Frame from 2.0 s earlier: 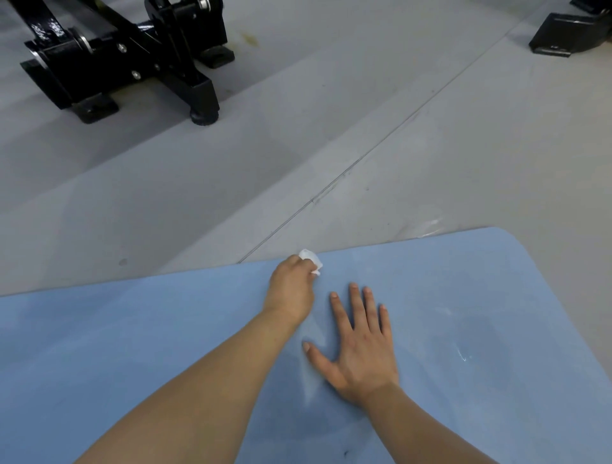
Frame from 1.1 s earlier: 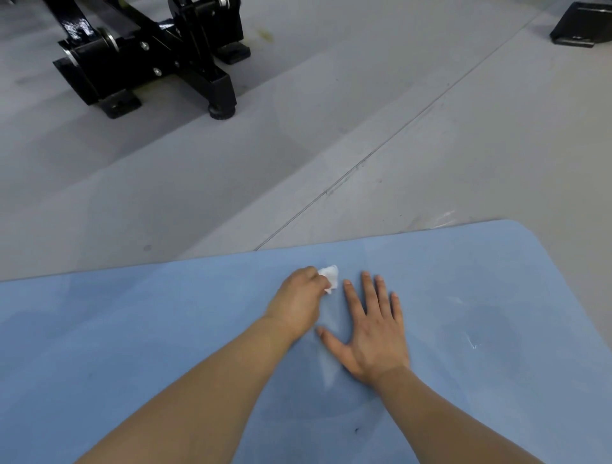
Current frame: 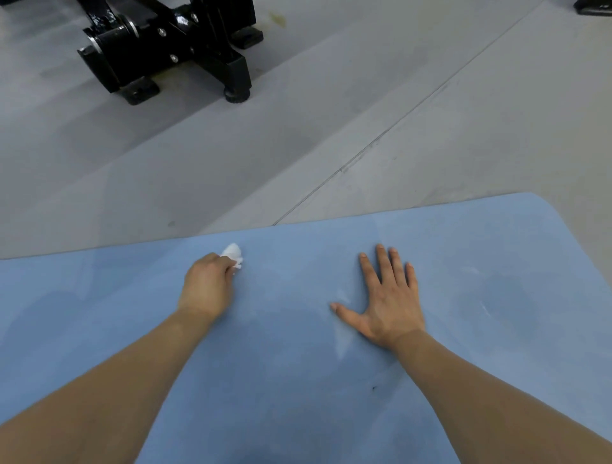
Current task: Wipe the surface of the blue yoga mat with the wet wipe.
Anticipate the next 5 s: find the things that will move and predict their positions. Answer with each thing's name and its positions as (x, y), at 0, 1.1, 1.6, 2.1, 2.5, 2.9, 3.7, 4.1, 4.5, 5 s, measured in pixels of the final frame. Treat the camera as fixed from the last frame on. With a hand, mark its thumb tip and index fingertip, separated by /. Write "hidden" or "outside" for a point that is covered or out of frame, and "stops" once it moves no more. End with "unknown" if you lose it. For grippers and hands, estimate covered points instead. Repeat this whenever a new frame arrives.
white wet wipe: (232, 255) (264, 325) (349, 373) (334, 366) (314, 372) (384, 340) (381, 354) (394, 372) (342, 399) (386, 405)
left hand: (227, 265)/(227, 270) (267, 339)/(269, 343) (326, 395)/(340, 385) (277, 386)/(265, 314) (268, 387)/(264, 314) (266, 381)/(266, 315) (291, 410)/(266, 316) (294, 393)/(286, 327) (320, 383)/(290, 326) (302, 375)/(320, 330)
right hand: (336, 302)/(366, 251) (356, 322)/(359, 291) (347, 384)/(344, 360) (353, 399)/(343, 383) (330, 388)/(318, 376) (397, 359)/(389, 349) (388, 381)/(386, 368) (407, 395)/(403, 382) (353, 422)/(342, 407) (403, 431)/(399, 420)

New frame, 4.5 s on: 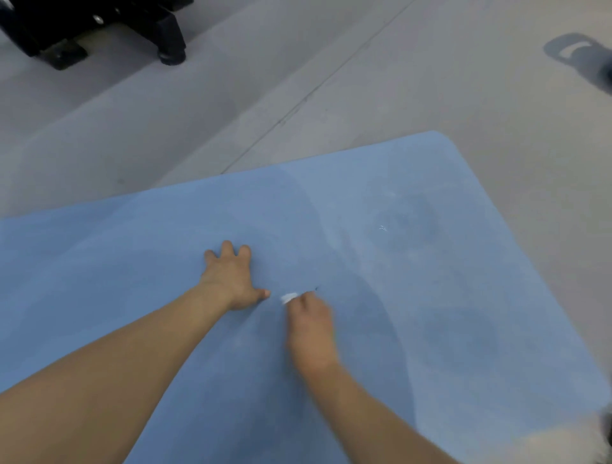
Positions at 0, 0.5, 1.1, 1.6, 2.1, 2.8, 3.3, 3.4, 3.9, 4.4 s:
white wet wipe: (290, 298) (326, 298) (267, 330) (406, 284) (314, 333) (358, 334) (479, 315) (434, 325) (508, 341) (392, 382)
left hand: (272, 291)/(244, 253) (257, 289)/(270, 252) (290, 282)/(292, 277) (287, 287)/(290, 278) (278, 300)/(314, 273) (344, 346)/(355, 317) (373, 395)/(374, 323) (373, 397)/(375, 323) (379, 414)/(392, 335) (371, 414)/(379, 350)
right hand: (300, 312)/(291, 305) (339, 314)/(336, 307) (278, 351)/(269, 338) (422, 302)/(416, 294) (323, 351)/(317, 336) (362, 350)/(360, 339) (488, 337)/(486, 331) (441, 341)/(438, 333) (519, 366)/(519, 358) (405, 398)/(401, 392)

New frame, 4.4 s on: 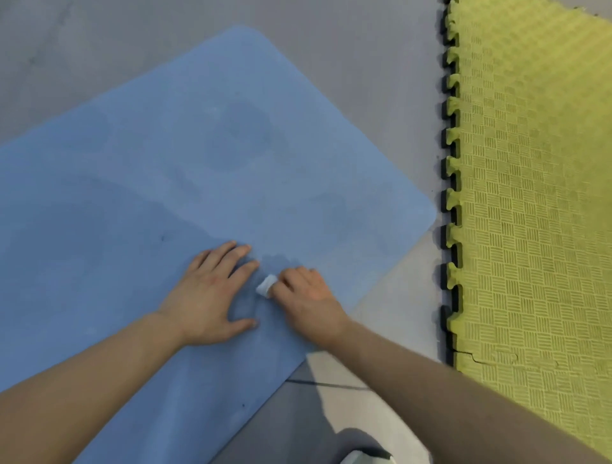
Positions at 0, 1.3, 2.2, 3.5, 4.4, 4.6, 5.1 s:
white wet wipe: (267, 286) (265, 332) (317, 278) (344, 240) (337, 193) (386, 165) (304, 184)
left hand: (255, 322)/(250, 265) (279, 355)/(272, 275) (288, 322)/(319, 232) (312, 265)/(332, 191) (311, 249)/(304, 174) (301, 231)/(301, 172) (295, 228)/(282, 162)
right hand: (282, 293)/(279, 291) (283, 344)/(280, 341) (336, 285)/(334, 282) (356, 257)/(350, 243) (352, 204)/(346, 200) (400, 180)/(396, 170) (314, 188)/(313, 185)

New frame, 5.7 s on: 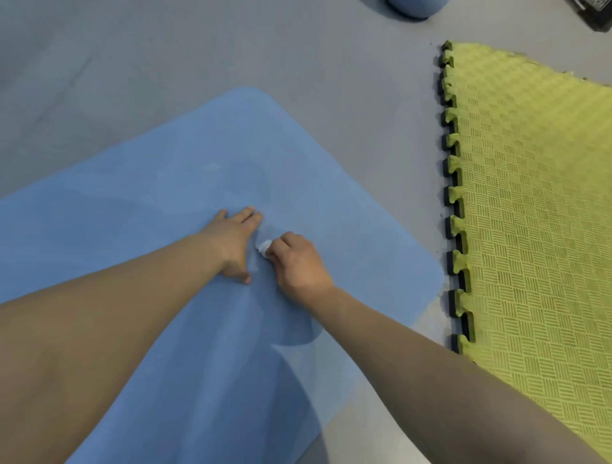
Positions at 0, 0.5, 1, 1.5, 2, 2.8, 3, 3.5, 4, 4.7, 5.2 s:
white wet wipe: (265, 249) (328, 214) (297, 230) (211, 183) (84, 160) outside outside outside outside outside outside
left hand: (254, 279)/(260, 209) (256, 283)/(254, 212) (231, 245)/(223, 221) (217, 182)/(232, 187) (86, 166)/(76, 159) outside outside outside outside outside outside
right hand: (275, 259)/(272, 255) (342, 228)/(339, 225) (305, 232)/(306, 226) (203, 196)/(218, 161) (90, 164)/(92, 146) outside (10, 136)/(19, 143) outside outside outside outside

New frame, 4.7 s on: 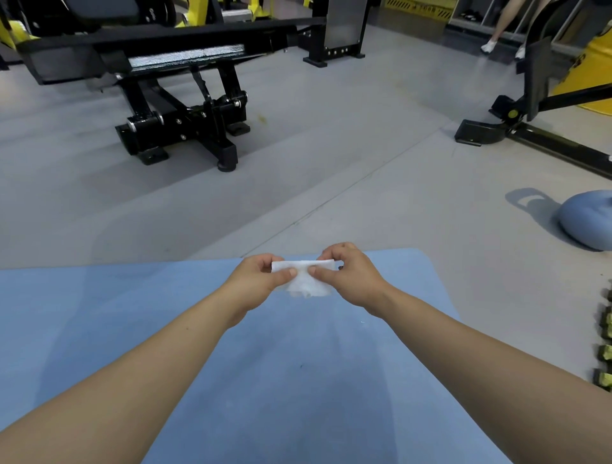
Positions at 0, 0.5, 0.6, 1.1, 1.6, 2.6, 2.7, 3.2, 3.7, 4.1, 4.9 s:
white wet wipe: (305, 276) (311, 269) (313, 262) (324, 270) (364, 307) (391, 321) (400, 318) (350, 312) (338, 301) (389, 290) (394, 271)
left hand: (294, 271)/(287, 274) (298, 259)/(293, 257) (307, 257)/(308, 256) (309, 264)/(308, 264) (305, 329)/(287, 299) (289, 369)/(300, 306) (289, 370)/(299, 306) (292, 368)/(290, 294) (296, 322)/(291, 296) (291, 327)/(309, 273) (313, 320)/(304, 265)
right hand: (311, 265)/(318, 267) (317, 260)/(326, 265) (315, 258)/(316, 265) (328, 265)/(322, 264) (364, 301)/(368, 309) (400, 329)/(392, 322) (409, 329)/(401, 320) (359, 319)/(352, 314) (345, 312)/(338, 308) (398, 298)/(391, 292) (400, 281)/(394, 274)

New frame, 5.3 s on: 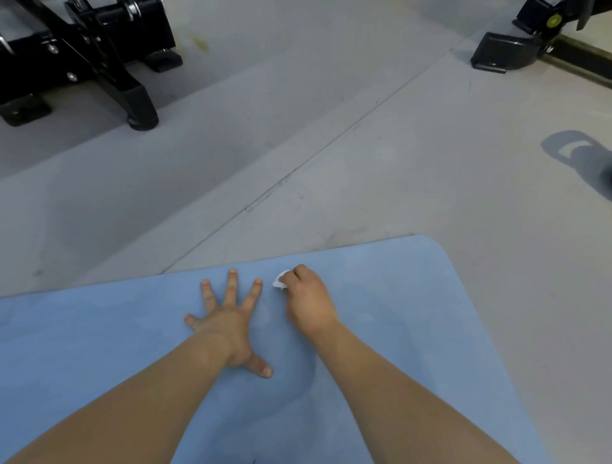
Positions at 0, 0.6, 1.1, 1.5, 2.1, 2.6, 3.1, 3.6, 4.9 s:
white wet wipe: (281, 279) (275, 264) (368, 247) (324, 262) (413, 256) (414, 255) (390, 259) (418, 245) (419, 265)
left hand: (272, 377)/(259, 279) (272, 378)/(260, 279) (273, 378)/(260, 279) (274, 380)/(261, 279) (275, 378)/(261, 278) (379, 364)/(364, 282) stops
right hand: (294, 295)/(285, 287) (287, 284)/(278, 273) (379, 266)/(371, 256) (338, 276)/(330, 269) (421, 270)/(415, 258) (420, 274)/(418, 249) (399, 273)/(389, 262) (421, 258)/(413, 252) (434, 278)/(423, 274)

